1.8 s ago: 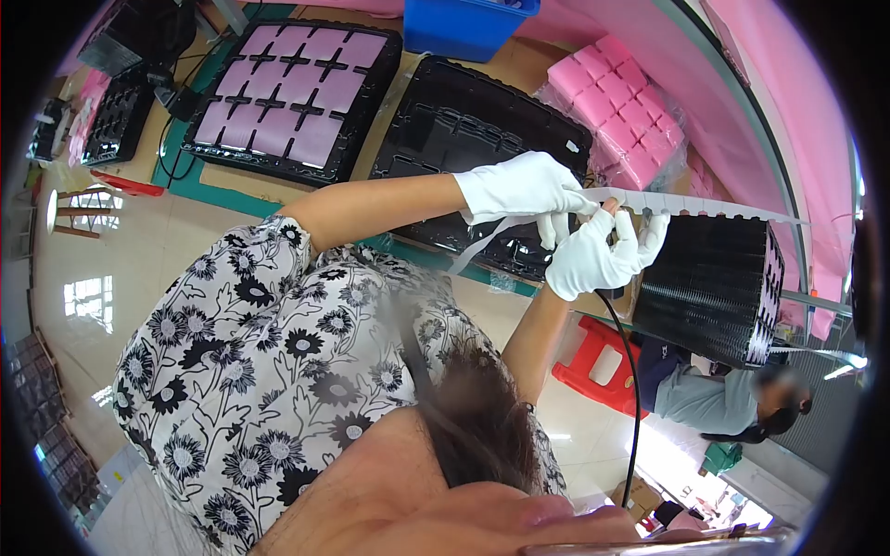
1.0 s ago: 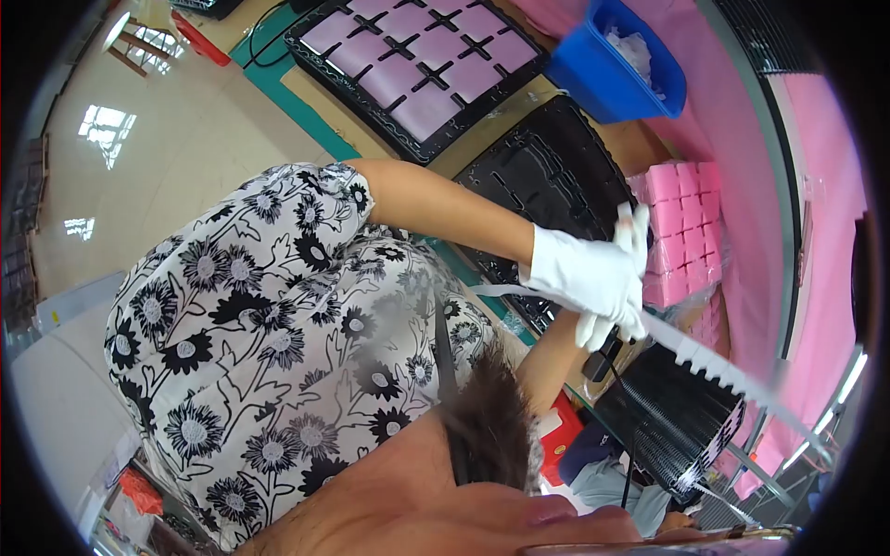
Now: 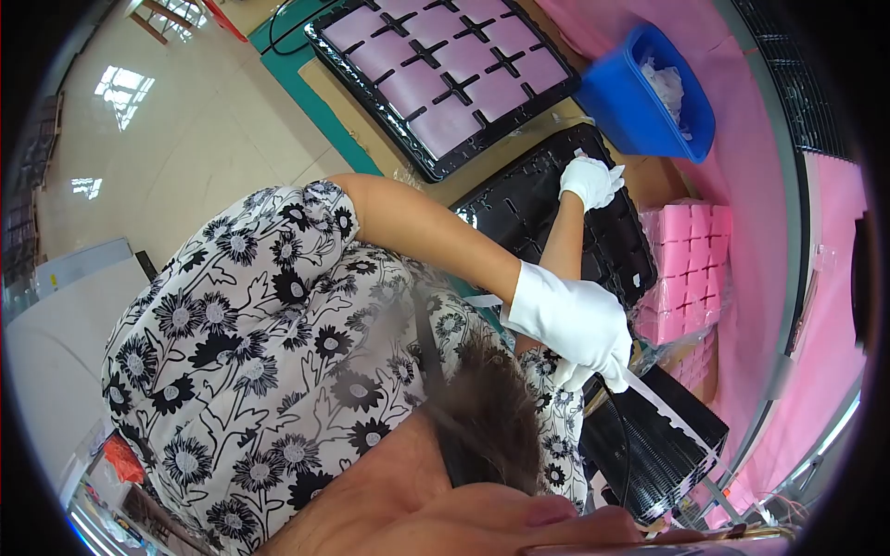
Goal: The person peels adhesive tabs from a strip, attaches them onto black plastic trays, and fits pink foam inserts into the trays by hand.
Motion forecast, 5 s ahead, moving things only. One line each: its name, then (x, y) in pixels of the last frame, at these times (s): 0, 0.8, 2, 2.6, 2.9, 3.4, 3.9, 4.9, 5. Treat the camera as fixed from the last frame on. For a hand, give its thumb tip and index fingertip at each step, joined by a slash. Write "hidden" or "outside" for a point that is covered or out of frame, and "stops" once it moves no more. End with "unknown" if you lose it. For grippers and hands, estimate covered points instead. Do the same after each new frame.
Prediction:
long white adhesive tab strip: (642, 389) (655, 375) (663, 400) (578, 405) (578, 393) (554, 383) (612, 327) stops
small white adhesive tab: hidden hidden (623, 408) (537, 217) (514, 213) (488, 221) (489, 225) (505, 223) (503, 216)
left hand: (614, 387)/(606, 383) (617, 365)/(603, 363) (627, 378)/(629, 368) (535, 391)/(525, 389) (522, 356)/(524, 358) (500, 349)/(505, 352) (492, 200)/(505, 192) (475, 162)/(488, 162) (470, 160)/(482, 161)
right hand: (591, 157)/(596, 155) (645, 402)/(662, 376) (624, 401)/(625, 401) (573, 259)/(584, 247) (540, 228)/(552, 218) (514, 221)/(536, 216) (518, 238)/(525, 234) (515, 220)/(509, 220) (513, 214)/(506, 214)

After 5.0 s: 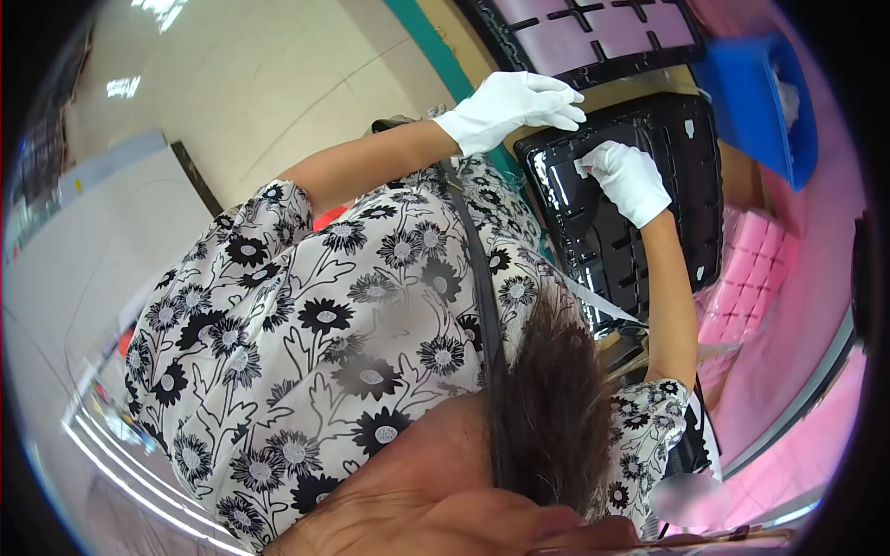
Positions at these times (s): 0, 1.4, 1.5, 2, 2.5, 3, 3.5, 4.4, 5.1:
small white adhesive tab: (581, 167) (574, 125) (574, 125) (573, 125) (571, 125) (571, 123) (570, 121) stops
left hand: (568, 99)/(578, 102) (502, 99)/(522, 101) (500, 97)/(520, 100) (499, 94)/(518, 96) (499, 94)/(518, 97) (500, 95)/(519, 97) (497, 94)/(516, 95) stops
right hand: (595, 169)/(586, 166) (586, 138)/(580, 132) (584, 138)/(580, 130) (579, 133)/(580, 133) (579, 131)/(577, 128) (576, 123)/(575, 121) (576, 123)/(575, 119) (583, 116)/(586, 114) (578, 108)/(584, 110)

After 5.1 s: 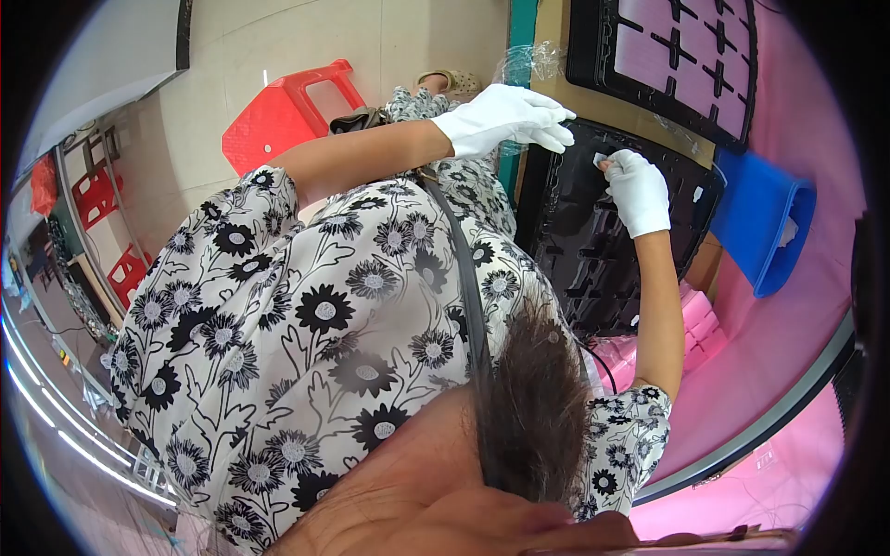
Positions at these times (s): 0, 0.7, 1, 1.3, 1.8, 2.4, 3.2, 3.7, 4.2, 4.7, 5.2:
small white adhesive tab: (697, 193) (697, 193) (697, 193) (697, 193) (697, 193) (680, 181) (675, 178) (675, 180) (676, 179) (650, 200) hidden
small white adhesive tab: (641, 322) (641, 322) (641, 322) (641, 322) (641, 322) (641, 322) (641, 322) (641, 322) (641, 322) (633, 314) (627, 308)
left hand: (559, 114)/(569, 117) (557, 109)/(567, 113) (558, 110)/(570, 114) (560, 111)/(573, 116) (628, 164)/(636, 166) (608, 177)/(616, 186) (604, 171)/(611, 183) (604, 167)/(610, 179) (603, 172)/(611, 180) (629, 181)/(632, 187) (609, 228)/(603, 239)
right hand: (610, 160)/(612, 163) (607, 167)/(605, 162) (607, 167)/(606, 166) (614, 166)/(614, 166) (606, 181)/(600, 179) (678, 194)/(679, 187) (674, 189)/(674, 185) (674, 191)/(676, 183) (677, 184)/(677, 184) (647, 206)/(644, 204) (642, 289)/(648, 281)

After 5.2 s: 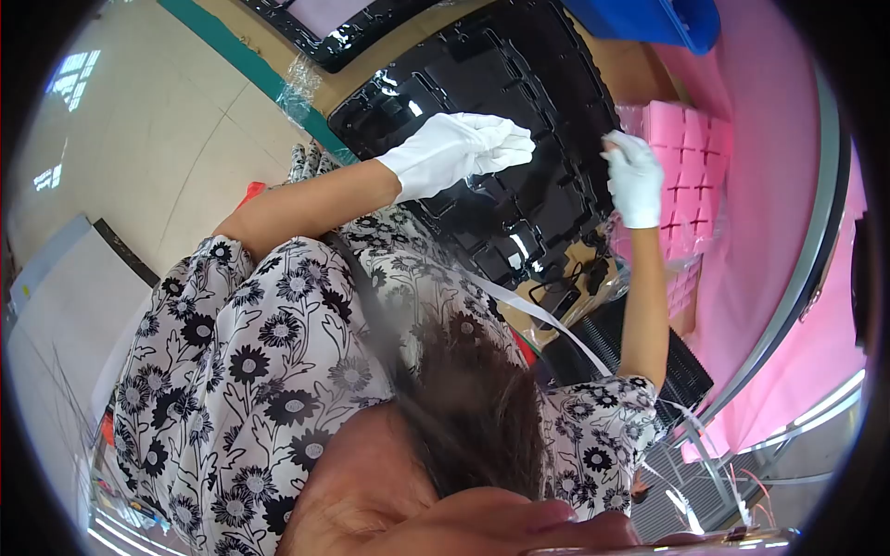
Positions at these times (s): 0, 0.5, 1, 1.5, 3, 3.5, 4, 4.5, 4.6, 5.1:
left hand: (506, 122)/(520, 134) (493, 127)/(508, 138) (489, 124)/(502, 136) (489, 125)/(505, 135) (485, 127)/(500, 131) stops
right hand: (609, 145)/(610, 133) (613, 183)/(615, 181) (612, 171)/(618, 177) (618, 174)/(613, 169) (618, 171)/(615, 167) (618, 172)/(619, 169) (616, 171)/(619, 170) (620, 176)/(615, 171) (621, 175)/(614, 170) (620, 168)/(618, 165)

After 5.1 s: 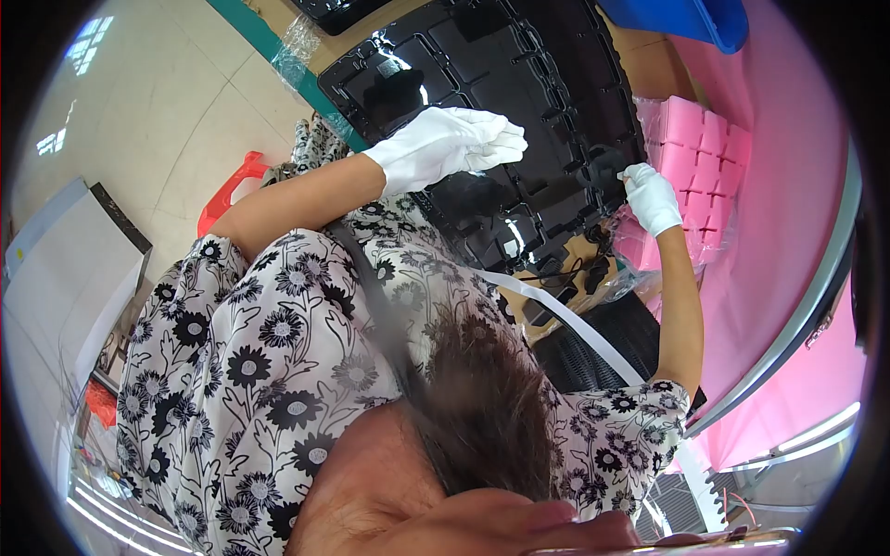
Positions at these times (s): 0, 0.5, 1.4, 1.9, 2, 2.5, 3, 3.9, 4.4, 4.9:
small white adhesive tab: (622, 175) (599, 148) hidden hidden hidden hidden hidden hidden hidden hidden
left hand: (498, 125)/(513, 130) (528, 128)/(540, 134) (528, 151)/(537, 156) (521, 182)/(525, 180) (515, 181)/(521, 182) (511, 183)/(518, 184) (508, 191)/(521, 191) (508, 190)/(515, 192) (506, 196)/(510, 199) (500, 197)/(508, 195)
right hand: (630, 177)/(628, 174) (606, 154)/(600, 153) (596, 186)/(602, 177) (541, 249)/(553, 241) (540, 253)/(552, 245) (543, 247)/(546, 244) (542, 252)/(544, 248) stops

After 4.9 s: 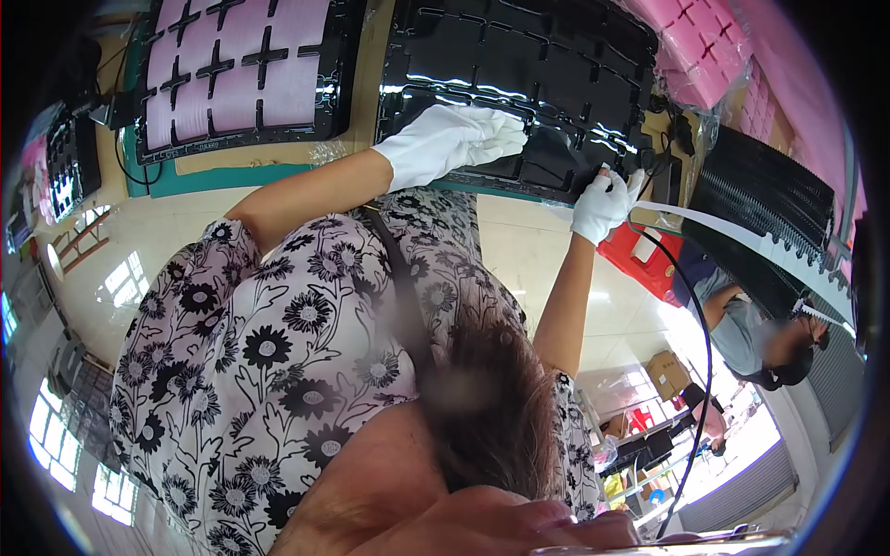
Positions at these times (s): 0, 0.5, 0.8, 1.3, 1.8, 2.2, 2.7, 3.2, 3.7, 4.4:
small white adhesive tab: (605, 168) (604, 170) (605, 171) (605, 171) (603, 171) (604, 172) (598, 168) (578, 152) (583, 162) (581, 161)
left hand: (501, 126)/(515, 124) (503, 117)/(515, 123) (504, 122)/(517, 126) (502, 121)/(516, 126) (503, 124)/(515, 127) (497, 124)/(511, 127) (586, 162)/(583, 171) (564, 156)/(531, 164) (545, 165)/(557, 155) (517, 166)/(526, 163)
right hand: (608, 172)/(612, 171) (613, 174)/(614, 171) (610, 171)/(612, 172) (610, 175)/(609, 173) (604, 174)/(606, 171) (614, 178)/(618, 171) (604, 168)/(610, 172) (585, 152)/(587, 159) (584, 159)/(587, 163) (587, 161)/(589, 162)

